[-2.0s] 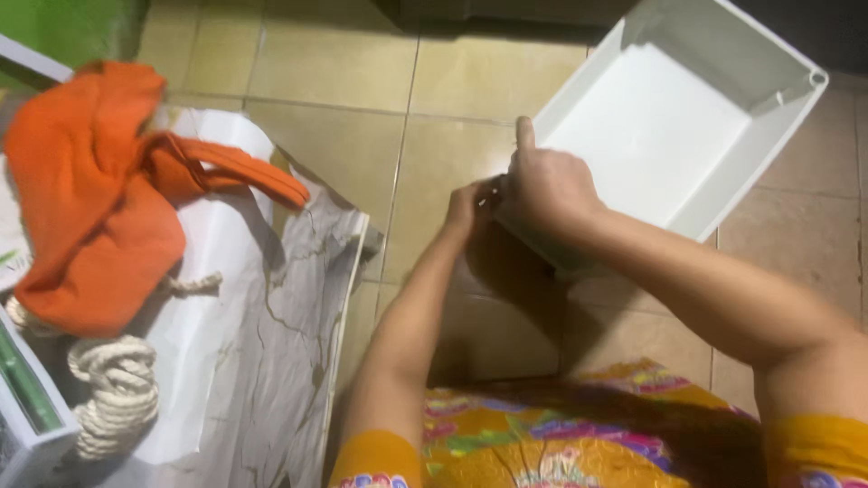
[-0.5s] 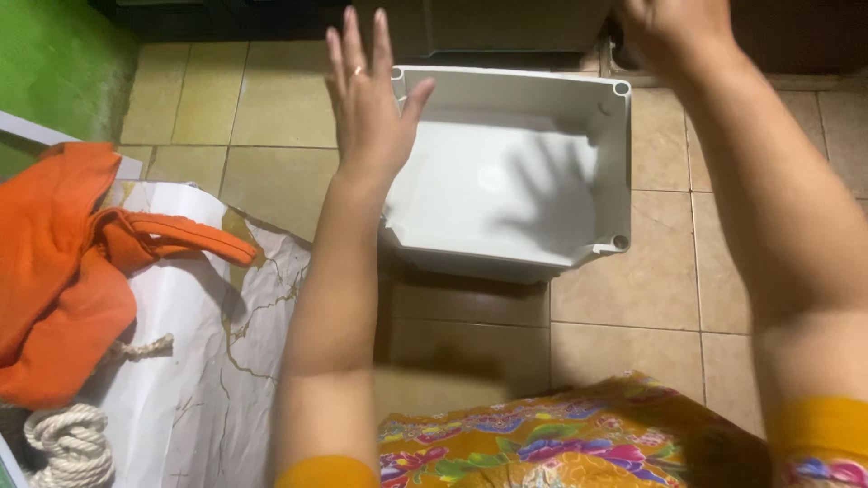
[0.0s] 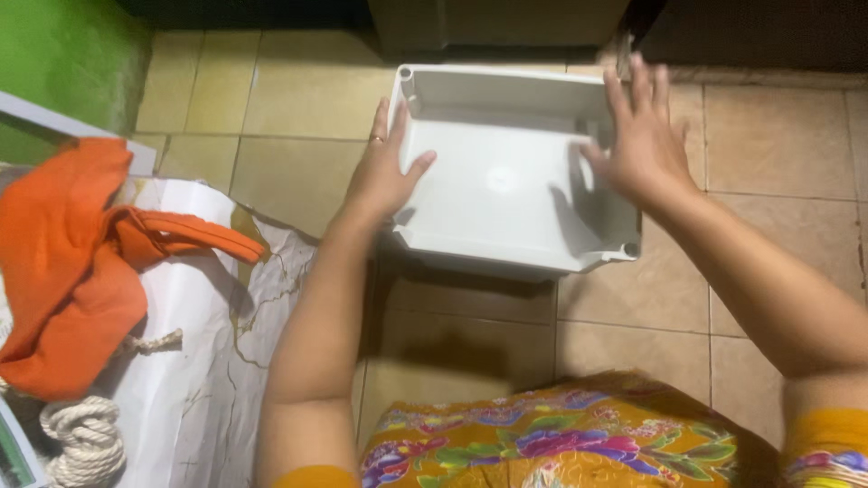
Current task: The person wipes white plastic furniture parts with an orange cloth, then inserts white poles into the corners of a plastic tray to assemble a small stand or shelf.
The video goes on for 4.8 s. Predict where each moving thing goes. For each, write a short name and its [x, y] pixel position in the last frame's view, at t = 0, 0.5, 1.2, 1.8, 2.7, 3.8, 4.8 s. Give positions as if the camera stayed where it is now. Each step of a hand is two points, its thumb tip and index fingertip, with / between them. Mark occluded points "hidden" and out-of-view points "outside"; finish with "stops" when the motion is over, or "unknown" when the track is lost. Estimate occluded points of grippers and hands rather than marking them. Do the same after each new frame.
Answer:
white plastic tray: [509, 169] [499, 166] [494, 176] [487, 182] [487, 148] stops
orange cloth: [75, 264] [75, 264] [75, 264] [75, 264] [75, 264] [112, 276] [94, 234]
left hand: [426, 157]/[401, 103] [400, 178]/[376, 130] [406, 195]/[386, 152] [401, 204]/[382, 166] [120, 270]/[39, 230] outside outside
right hand: [575, 148]/[606, 72] [562, 166]/[590, 95] [553, 197]/[576, 140] [547, 207]/[561, 153] [523, 313]/[526, 223] outside outside

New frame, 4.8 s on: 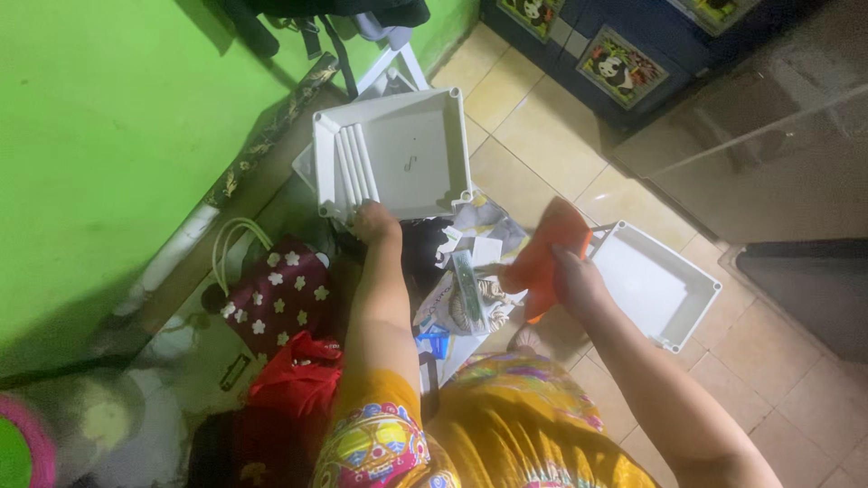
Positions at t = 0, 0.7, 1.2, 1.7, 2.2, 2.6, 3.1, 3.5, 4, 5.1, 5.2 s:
orange cloth: [549, 255] [530, 229] [597, 207] [743, 197] [681, 252] [643, 256] [680, 256] [701, 201] [623, 265] [683, 234] [637, 249]
white plastic pole: [368, 168] [479, 144] [681, 235] [750, 316] [739, 251] [771, 288] [770, 288] [780, 349] [766, 282] [768, 295] [716, 311]
left hand: [376, 207]/[375, 211] [440, 217]/[439, 219] [579, 290]/[576, 270] [642, 321]/[623, 321] [620, 296]/[619, 304] [649, 329]/[636, 327] [637, 318]/[628, 310] [668, 353]/[643, 337] [634, 317]/[619, 313] [644, 317]/[629, 297] [645, 288]/[627, 267]
right hand: [561, 246]/[550, 247] [559, 237]/[526, 220] [619, 251]/[587, 239] [746, 224]/[768, 190] [690, 283]/[690, 272] [703, 235]/[689, 236] [736, 272]/[729, 246] [750, 205]/[746, 194] [691, 258]/[659, 251] [753, 235]/[734, 213] [669, 267]/[676, 238]

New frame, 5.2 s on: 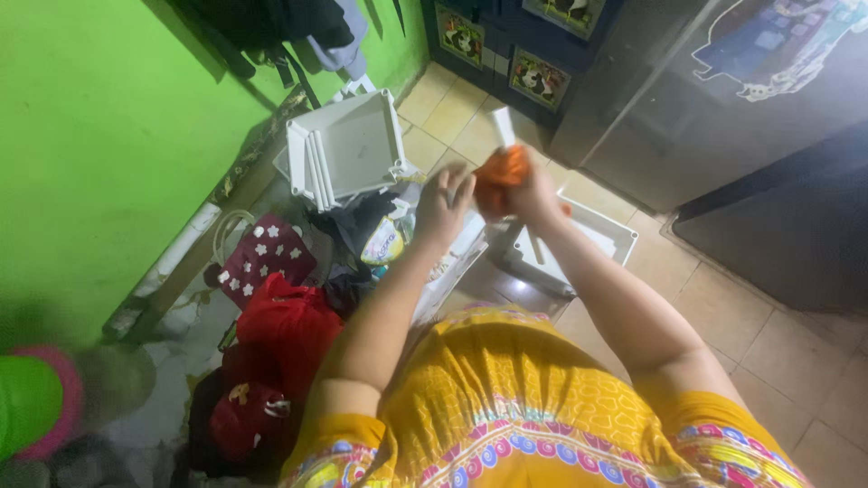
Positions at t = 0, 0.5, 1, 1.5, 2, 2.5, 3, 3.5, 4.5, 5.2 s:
orange cloth: [500, 176] [507, 206] [433, 214] [470, 184] [479, 182] [488, 201] [459, 190] [552, 141] [546, 193] [601, 186]
white plastic pole: [519, 186] [448, 189] [412, 202] [312, 152] [316, 230] [319, 228] [380, 221] [475, 209] [466, 249] [448, 264]
white plastic pole: [323, 168] [323, 168] [323, 168] [323, 168] [323, 168] [324, 156] [450, 137] [520, 180] [531, 167] [519, 154]
left hand: [478, 182]/[475, 177] [362, 166]/[382, 172] [363, 170]/[375, 194] [322, 150]/[319, 160] [338, 193]/[338, 198] [340, 188]/[336, 193] [432, 188]/[426, 193] [486, 216]/[481, 221] [497, 206]/[495, 226] [495, 218]/[484, 217]
right hand: [503, 173]/[507, 154] [511, 209]/[504, 197] [441, 219]/[438, 201] [476, 189]/[482, 180] [486, 191]/[488, 179] [486, 208]/[496, 189] [463, 181]/[461, 174] [583, 131]/[575, 125] [559, 172]/[528, 174] [599, 167]/[587, 163]

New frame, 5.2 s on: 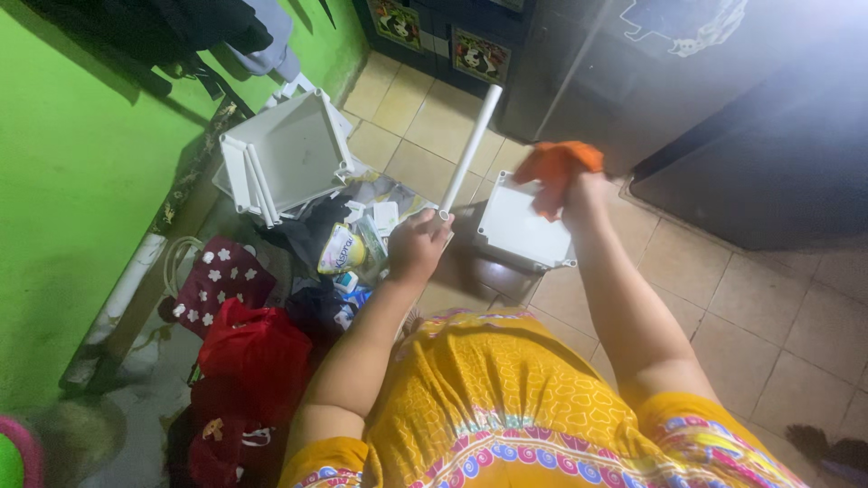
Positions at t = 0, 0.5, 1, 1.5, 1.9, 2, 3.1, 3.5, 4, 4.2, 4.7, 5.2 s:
orange cloth: [559, 169] [468, 189] [534, 186] [467, 206] [458, 212] [448, 218] [429, 210] [429, 198] [416, 158] [480, 143] [475, 180] [553, 131]
white plastic pole: [418, 278] [427, 204] [395, 196] [403, 208] [268, 223] [256, 222] [270, 259] [280, 195] [416, 183] [444, 199] [410, 235] [401, 235]
white plastic pole: [469, 153] [467, 164] [414, 176] [416, 187] [278, 215] [266, 218] [278, 259] [288, 195] [421, 188] [448, 204] [419, 233] [412, 236]
white plastic pole: [264, 183] [264, 183] [264, 183] [264, 183] [264, 183] [264, 183] [264, 183] [262, 168] [449, 121] [479, 151] [482, 141] [485, 172]
left hand: [457, 223]/[446, 223] [439, 166]/[437, 162] [364, 156]/[380, 167] [376, 167]/[392, 180] [260, 165]/[267, 175] [264, 168]/[263, 176] [288, 216]/[288, 219] [290, 201]/[283, 207] [418, 185]/[422, 200] [451, 203]/[448, 203] [445, 184]/[446, 206] [439, 194]/[444, 216]
right hand: [553, 150]/[542, 148] [462, 203]/[474, 172] [521, 191]/[522, 183] [467, 215]/[468, 195] [465, 215]/[463, 205] [454, 220]/[450, 209] [438, 216]/[430, 197] [425, 201]/[423, 190] [433, 155]/[431, 155] [498, 121]/[492, 124] [490, 152]/[476, 153] [572, 112]/[555, 111]

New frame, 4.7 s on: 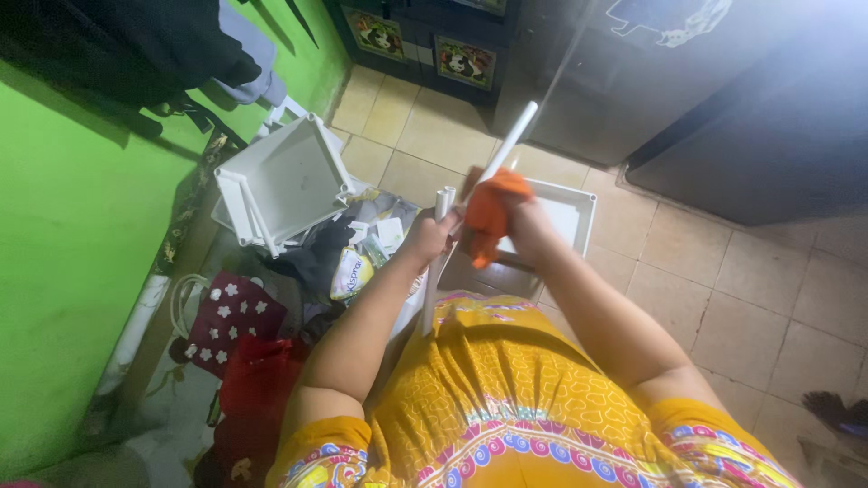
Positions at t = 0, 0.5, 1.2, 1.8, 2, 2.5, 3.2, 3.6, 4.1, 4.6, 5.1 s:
orange cloth: [494, 207] [567, 152] [529, 148] [480, 176] [516, 162] [470, 198] [479, 197] [480, 236] [422, 240] [447, 244] [439, 241]
white plastic pole: [431, 264] [426, 271] [404, 257] [412, 265] [429, 263] [456, 257] [407, 254] [411, 246] [415, 261] [259, 276] [278, 257]
white plastic pole: [439, 262] [437, 271] [407, 266] [416, 275] [433, 271] [458, 265] [414, 254] [404, 250] [408, 265] [267, 269] [285, 252]
white plastic pole: [495, 165] [504, 201] [497, 203] [493, 188] [485, 218] [505, 183] [496, 155] [413, 214] [404, 222] [276, 255] [289, 245]
left hand: [462, 212]/[464, 232] [460, 227]/[466, 247] [464, 253]/[458, 238] [456, 252]/[451, 243] [456, 258]/[447, 250] [469, 263]/[467, 250] [442, 220]/[437, 205] [384, 192]/[383, 196] [393, 205]/[393, 210] [239, 226]/[250, 232] [292, 261]/[284, 262]
right hand: [507, 180]/[492, 180] [586, 133]/[568, 132] [552, 133]/[541, 127] [498, 157]/[487, 155] [540, 146]/[526, 142] [496, 173]/[488, 173] [474, 204]/[475, 191] [478, 252]/[481, 227] [424, 256]/[421, 230] [457, 245]/[448, 234] [445, 250]/[441, 231]

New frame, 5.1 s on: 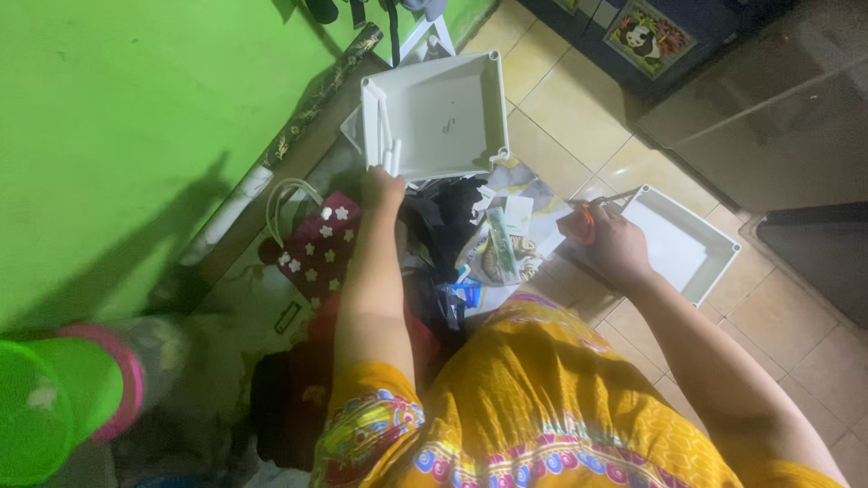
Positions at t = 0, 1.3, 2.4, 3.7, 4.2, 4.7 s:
orange cloth: [580, 222] [605, 172] [661, 188] [757, 144] [705, 151] [630, 186]
white plastic pole: [387, 165] [544, 187] [582, 248] [569, 241] [580, 223] [629, 227]
white plastic pole: [395, 163] [554, 192] [594, 248] [584, 244] [580, 234] [638, 237]
white plastic pole: [399, 157] [563, 188] [605, 240] [587, 252] [597, 237] [653, 237]
white plastic pole: [384, 129] [645, 135] [739, 166] [695, 206] [735, 189] [742, 167]
left hand: [399, 175]/[388, 173] [558, 206]/[547, 193] [655, 223]/[641, 223] [648, 242]/[629, 229] [649, 248]/[645, 222] [657, 247]/[638, 228]
right hand: [584, 235]/[587, 213] [616, 168]/[603, 156] [692, 180]/[678, 164] [806, 137]/[796, 118] [744, 137]/[724, 132] [682, 171]/[662, 159]

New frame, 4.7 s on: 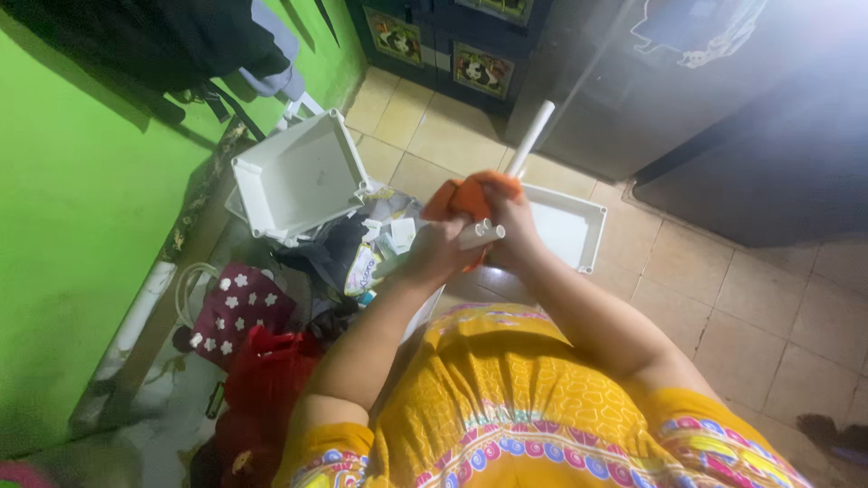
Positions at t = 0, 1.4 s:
orange cloth: [472, 199] [491, 229]
white plastic pole: [465, 235] [399, 217]
white plastic pole: [475, 240] [405, 213]
white plastic pole: [486, 236] [409, 210]
white plastic pole: [514, 165] [437, 198]
left hand: [489, 243]/[474, 232] [397, 167]/[399, 169]
right hand: [500, 177]/[487, 172] [492, 223]/[485, 205]

